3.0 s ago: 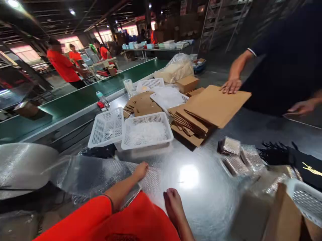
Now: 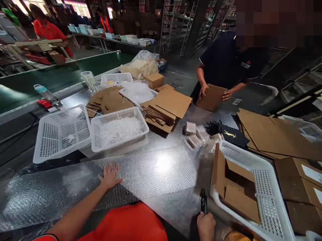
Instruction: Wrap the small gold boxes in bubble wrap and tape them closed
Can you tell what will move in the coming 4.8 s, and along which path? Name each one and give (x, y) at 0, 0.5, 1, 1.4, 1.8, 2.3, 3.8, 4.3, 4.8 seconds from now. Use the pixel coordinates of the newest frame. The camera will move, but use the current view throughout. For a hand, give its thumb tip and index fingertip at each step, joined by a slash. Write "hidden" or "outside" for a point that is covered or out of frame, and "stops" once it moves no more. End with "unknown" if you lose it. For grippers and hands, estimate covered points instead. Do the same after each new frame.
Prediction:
bubble wrap strip: (103, 183) (92, 185) (95, 182) (98, 184) (98, 183) (98, 182) (102, 180) (102, 179) (104, 179)
black utility knife: (203, 202) (188, 181) (175, 164) (174, 168) (176, 162) (178, 161) (138, 174) stops

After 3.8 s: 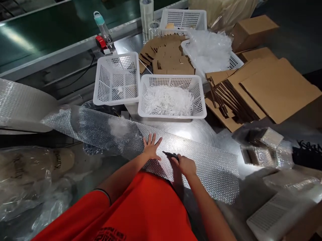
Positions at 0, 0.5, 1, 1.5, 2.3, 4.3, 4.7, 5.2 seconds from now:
bubble wrap strip: (138, 142) (145, 140) (160, 141) (170, 138) (165, 149) (177, 182) (194, 206) (193, 185)
black utility knife: (172, 156) (173, 155) (177, 154) (205, 162) (235, 183) outside stops
small gold box: hidden hidden hidden hidden hidden hidden (228, 208) (208, 178)
left hand: (160, 161)/(161, 138) (159, 160)/(161, 137) (163, 162)/(166, 140) (163, 162)/(165, 140) (162, 162)/(165, 139) (164, 162)/(171, 146) (171, 180)/(184, 170) (170, 184)/(182, 169)
right hand: (173, 157)/(176, 157) (172, 157)/(176, 157) (173, 156)/(177, 157) (202, 167)/(204, 165) (224, 189)/(219, 188) unknown

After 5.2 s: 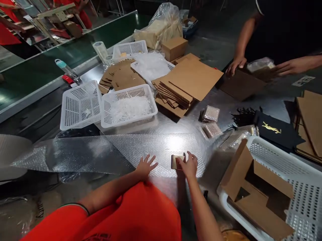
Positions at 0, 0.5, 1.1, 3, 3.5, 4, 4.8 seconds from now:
right hand: (177, 158)/(184, 152) (174, 163)/(184, 158) (173, 164)/(182, 158) (197, 162)/(198, 169) (174, 164)/(171, 167) (181, 164)/(180, 162) (180, 164)/(184, 164)

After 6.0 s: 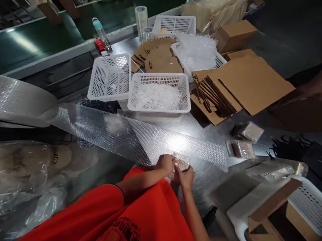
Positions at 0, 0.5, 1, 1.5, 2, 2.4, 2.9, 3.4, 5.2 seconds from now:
bubble wrap strip: (133, 139) (133, 139) (133, 139) (125, 134) (129, 132) (125, 131) (122, 129) (123, 131) (151, 141)
black utility knife: (210, 216) (210, 216) (210, 216) (210, 216) (208, 220) (173, 165) (172, 159) (197, 214) (222, 227)
small gold box: (180, 166) (165, 155) (168, 157) (184, 160) (181, 165) (181, 165) (181, 165) (181, 165) (184, 167)
left hand: (175, 161)/(174, 163) (158, 153)/(160, 156) (165, 157)/(168, 160) (159, 158)/(168, 156) (159, 157)/(170, 154) (158, 158)/(171, 153) (159, 159)/(171, 153) (158, 161)/(172, 154) (180, 163)/(183, 160)
right hand: (177, 165)/(187, 165) (161, 157)/(169, 156) (168, 160)/(174, 158) (177, 163)/(184, 162) (207, 225)/(210, 231) (170, 173)/(170, 172) (173, 167)/(172, 166) (195, 228)/(198, 226) (181, 177)/(185, 174)

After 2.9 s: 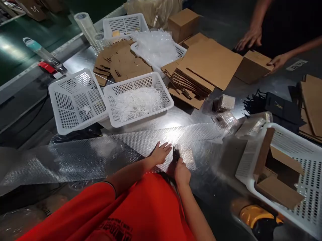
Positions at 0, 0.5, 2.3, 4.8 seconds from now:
bubble wrap strip: (116, 153) (116, 153) (148, 131) (148, 131)
black utility knife: (176, 155) (216, 191) (237, 191) (237, 191)
yellow tape dispenser: (259, 221) (259, 221) (259, 221) (192, 181)
left hand: (165, 161)/(172, 149) (164, 163)/(173, 150) (185, 156)/(186, 151) unknown
right hand: (180, 163)/(179, 162) (219, 204)/(220, 200) (190, 168)/(192, 162) (195, 185)/(186, 185)

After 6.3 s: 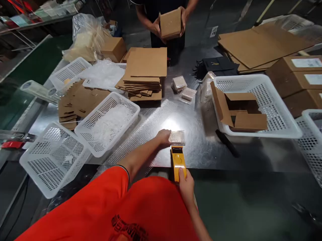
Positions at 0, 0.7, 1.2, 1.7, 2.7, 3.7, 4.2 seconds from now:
small gold box: (177, 138) (173, 124) (175, 128) (179, 132) (177, 134) (235, 194) (190, 145)
yellow tape dispenser: (178, 163) (175, 127) (178, 147) (181, 150) (195, 144) (246, 164) hidden
left hand: (170, 145)/(170, 134) (171, 134)/(167, 122) (169, 136)/(167, 125) (179, 137)/(176, 133) (178, 136)/(174, 133) (242, 190)/(246, 178) (187, 139)/(186, 138)
right hand: (181, 166)/(178, 171) (177, 127)/(176, 133) (182, 147)/(181, 155) (185, 150)/(184, 156) (198, 140)/(201, 146) (239, 168)/(235, 171) (222, 142)/(219, 147)

